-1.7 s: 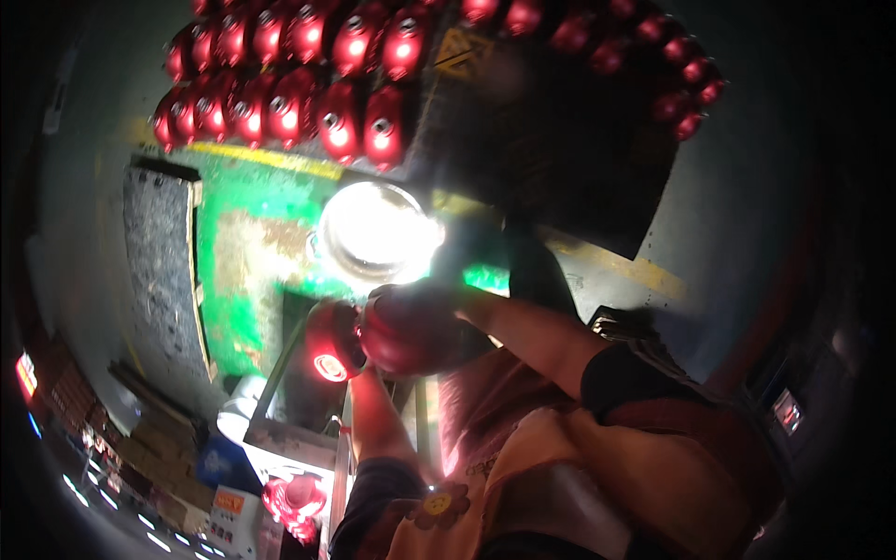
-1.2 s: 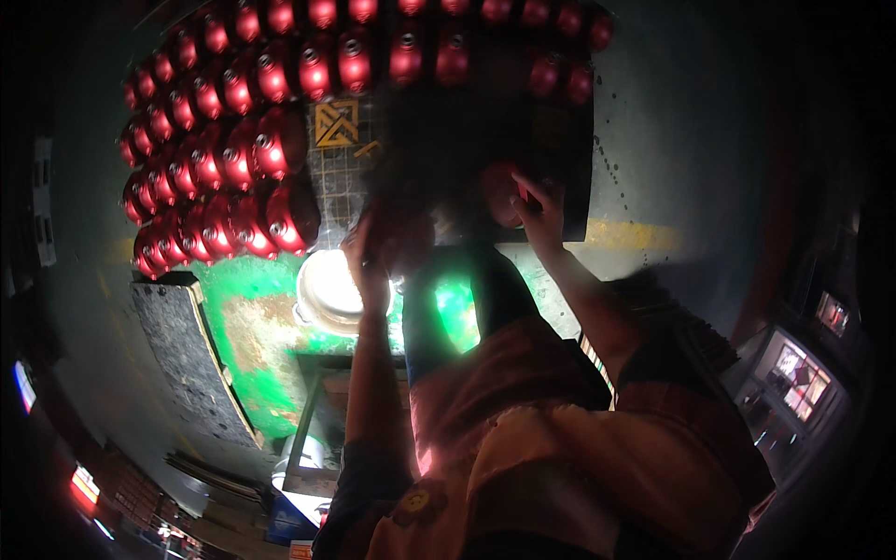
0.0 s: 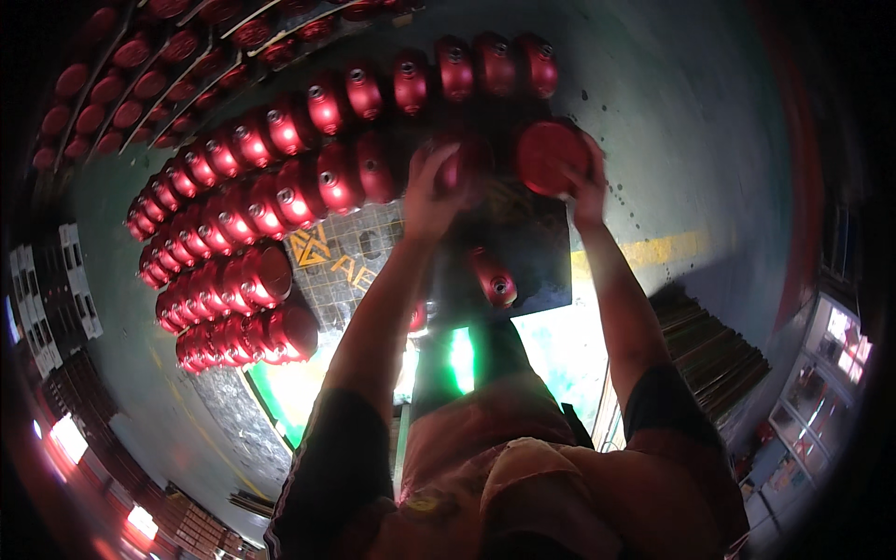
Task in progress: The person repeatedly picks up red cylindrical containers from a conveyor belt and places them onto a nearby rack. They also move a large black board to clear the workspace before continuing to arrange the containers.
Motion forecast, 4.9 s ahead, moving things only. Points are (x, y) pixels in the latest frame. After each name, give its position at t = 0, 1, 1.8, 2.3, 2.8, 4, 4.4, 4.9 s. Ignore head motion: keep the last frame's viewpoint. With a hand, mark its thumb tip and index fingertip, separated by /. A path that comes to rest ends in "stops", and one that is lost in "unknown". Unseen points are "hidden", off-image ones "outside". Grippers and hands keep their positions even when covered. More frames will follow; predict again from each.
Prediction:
red metal container: (459, 165) (347, 459) (357, 355) (366, 330) (375, 332) stops
red metal container: (550, 157) (366, 455) (469, 341) (472, 305) (461, 319) stops
red metal container: (291, 333) (291, 333) (291, 333) (291, 333) (289, 334) (341, 462) (356, 458) (325, 378)
red metal container: (383, 170) (383, 170) (383, 170) (383, 170) (391, 168) (328, 472) (349, 458) (494, 245)
left hand: (463, 190)/(454, 145) (338, 451)/(340, 435) (368, 356)/(342, 338) (393, 335)/(379, 322) (314, 335)/(295, 326) (338, 454)/(339, 445) (349, 451)/(349, 437) (308, 387)/(293, 376)
right hand: (563, 170)/(582, 136) (343, 447)/(343, 443) (478, 346)/(481, 322) (454, 324)/(454, 298) (395, 197)/(384, 156) (324, 461)/(331, 474) (340, 435)/(342, 444) (520, 240)/(530, 191)

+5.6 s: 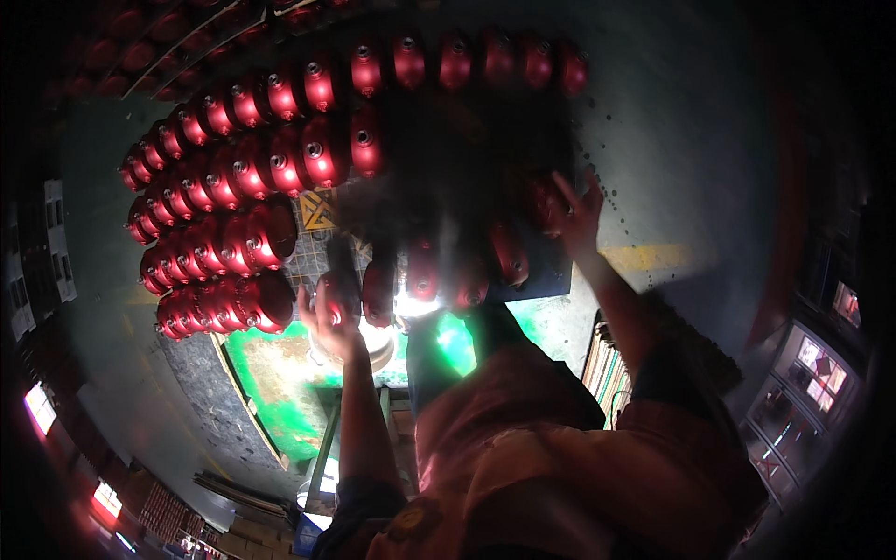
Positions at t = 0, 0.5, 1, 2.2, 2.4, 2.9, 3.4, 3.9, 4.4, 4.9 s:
red metal container: (365, 140) (358, 138) (325, 274) (327, 415) (307, 375) (303, 299) (301, 310) stops
red metal container: (571, 67) (564, 63) (626, 131) (363, 390) (418, 268) (446, 167) (433, 179) stops
red metal container: (269, 302) (269, 302) (269, 302) (269, 302) (269, 302) (269, 302) (262, 303) (266, 314) (325, 427) (338, 435)
red metal container: (322, 151) (322, 151) (322, 151) (322, 151) (322, 151) (322, 151) (322, 151) (336, 151) (333, 401) (337, 443)
left hand: (337, 297)/(323, 285) (386, 151)/(375, 124) (297, 295)/(276, 265) (307, 415)/(311, 396) (298, 384)/(278, 370) (323, 306)/(308, 295) (289, 320)/(267, 310) (281, 328)/(259, 317) (307, 426)/(311, 405) (329, 433)/(331, 413)
right hand: (551, 199)/(560, 173) (555, 60)/(574, 36) (662, 143)/(665, 119) (350, 386)/(341, 380) (448, 251)/(437, 218) (432, 173)/(425, 153) (351, 188)/(331, 156) (348, 159)/(340, 110) (331, 398)/(319, 386) (325, 423)/(319, 422)

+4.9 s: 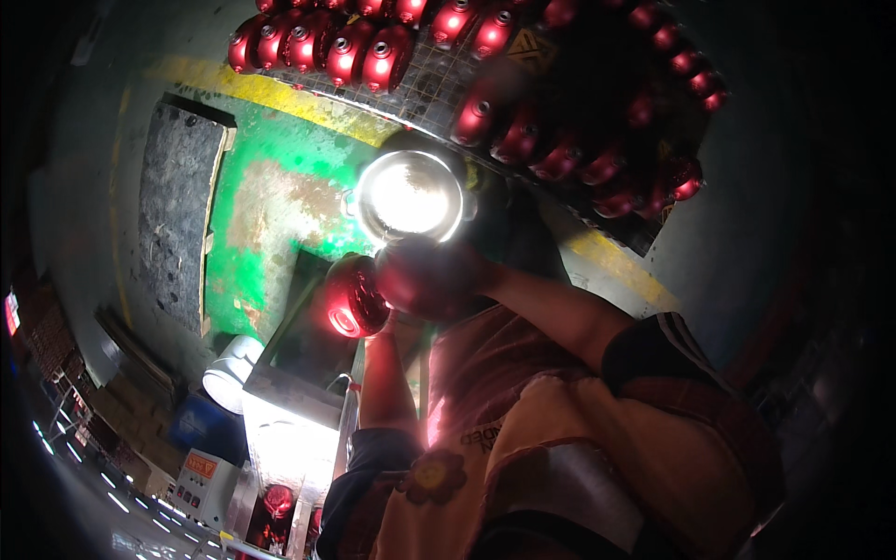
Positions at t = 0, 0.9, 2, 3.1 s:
red metal container: (356, 295) (579, 77) (579, 99) hidden
red metal container: (427, 277) (699, 136) hidden hidden
red metal container: (494, 31) (494, 31) (491, 24) (377, 313)
red metal container: (560, 10) (560, 10) outside (456, 219)
left hand: (350, 286)/(368, 261) (581, 80)/(580, 47) (503, 53)/(514, 31) (354, 313)/(369, 275)
right hand: (419, 246)/(397, 246) (697, 141)/(711, 128) (535, 6)/outside (462, 217)/(436, 199)

